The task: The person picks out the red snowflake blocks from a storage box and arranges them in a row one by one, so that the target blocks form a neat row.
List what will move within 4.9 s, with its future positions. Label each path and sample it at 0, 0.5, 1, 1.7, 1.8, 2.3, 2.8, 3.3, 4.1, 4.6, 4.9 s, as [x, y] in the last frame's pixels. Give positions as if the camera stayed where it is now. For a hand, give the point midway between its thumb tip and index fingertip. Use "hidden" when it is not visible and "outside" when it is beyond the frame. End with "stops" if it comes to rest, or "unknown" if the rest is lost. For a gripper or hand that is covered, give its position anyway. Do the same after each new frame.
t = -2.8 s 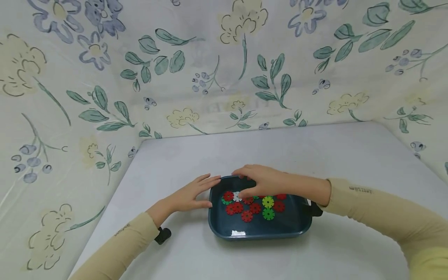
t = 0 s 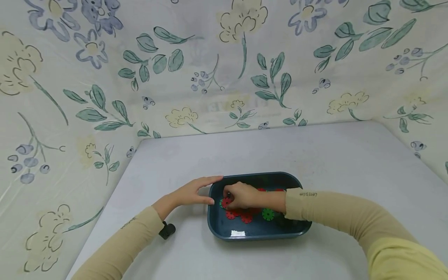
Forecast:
red snowflake block: [227, 201] [230, 198] [238, 185] [266, 154] [270, 150] [296, 139] [311, 142] [314, 146] [312, 151] stops
right hand: [220, 203] [221, 200] [230, 187] [260, 154] [265, 149] [291, 137] [307, 141] [311, 146] [310, 151] [309, 151] [308, 143]

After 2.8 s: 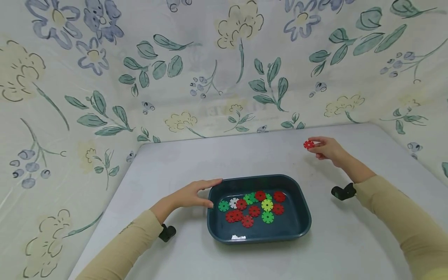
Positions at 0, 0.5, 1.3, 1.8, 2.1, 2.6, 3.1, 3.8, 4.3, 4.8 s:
right hand: [305, 144] [309, 149] [308, 154] [308, 154] [307, 145] [282, 143] [247, 166] [237, 199] [237, 204] [236, 209]

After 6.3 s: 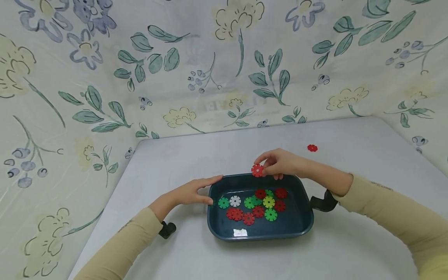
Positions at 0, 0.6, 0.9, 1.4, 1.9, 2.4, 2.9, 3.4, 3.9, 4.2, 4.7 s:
red snowflake block: [258, 170] [287, 146] [297, 140] [304, 139] [302, 148] stops
right hand: [254, 169] [283, 145] [294, 139] [301, 138] [300, 147] [300, 148] [299, 150] [301, 136] [288, 137] [272, 151] [241, 189]

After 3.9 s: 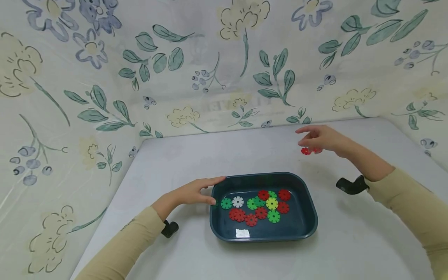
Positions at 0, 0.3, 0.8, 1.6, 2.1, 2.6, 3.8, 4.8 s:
red snowflake block: [263, 194] [263, 194] [263, 194] [257, 196] [253, 197] [249, 200] [262, 177] [297, 146]
right hand: [293, 138] [276, 152] [244, 190] [247, 201] [246, 203] [245, 202] [257, 181] [292, 148]

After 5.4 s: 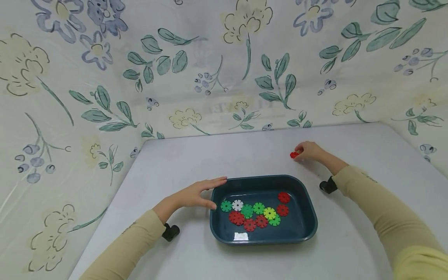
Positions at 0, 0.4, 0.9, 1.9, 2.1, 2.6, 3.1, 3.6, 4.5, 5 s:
red snowflake block: [239, 219] [239, 219] [239, 219] [239, 219] [239, 219] [239, 219] [239, 219] [236, 221] [238, 208] [251, 168]
right hand: [291, 155] [290, 155] [290, 156] [283, 145] [270, 159] [245, 189] [231, 210] [228, 221] [232, 206] [247, 166]

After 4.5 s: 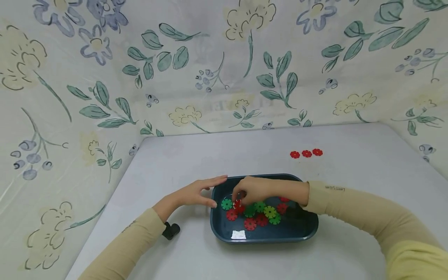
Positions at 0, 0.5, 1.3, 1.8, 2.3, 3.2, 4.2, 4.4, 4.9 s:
red snowflake block: [239, 206] [253, 166] [284, 148] [285, 155] stops
right hand: [232, 204] [248, 164] [279, 146] [282, 152] [280, 156] [286, 137] [253, 161] [243, 172] [228, 198]

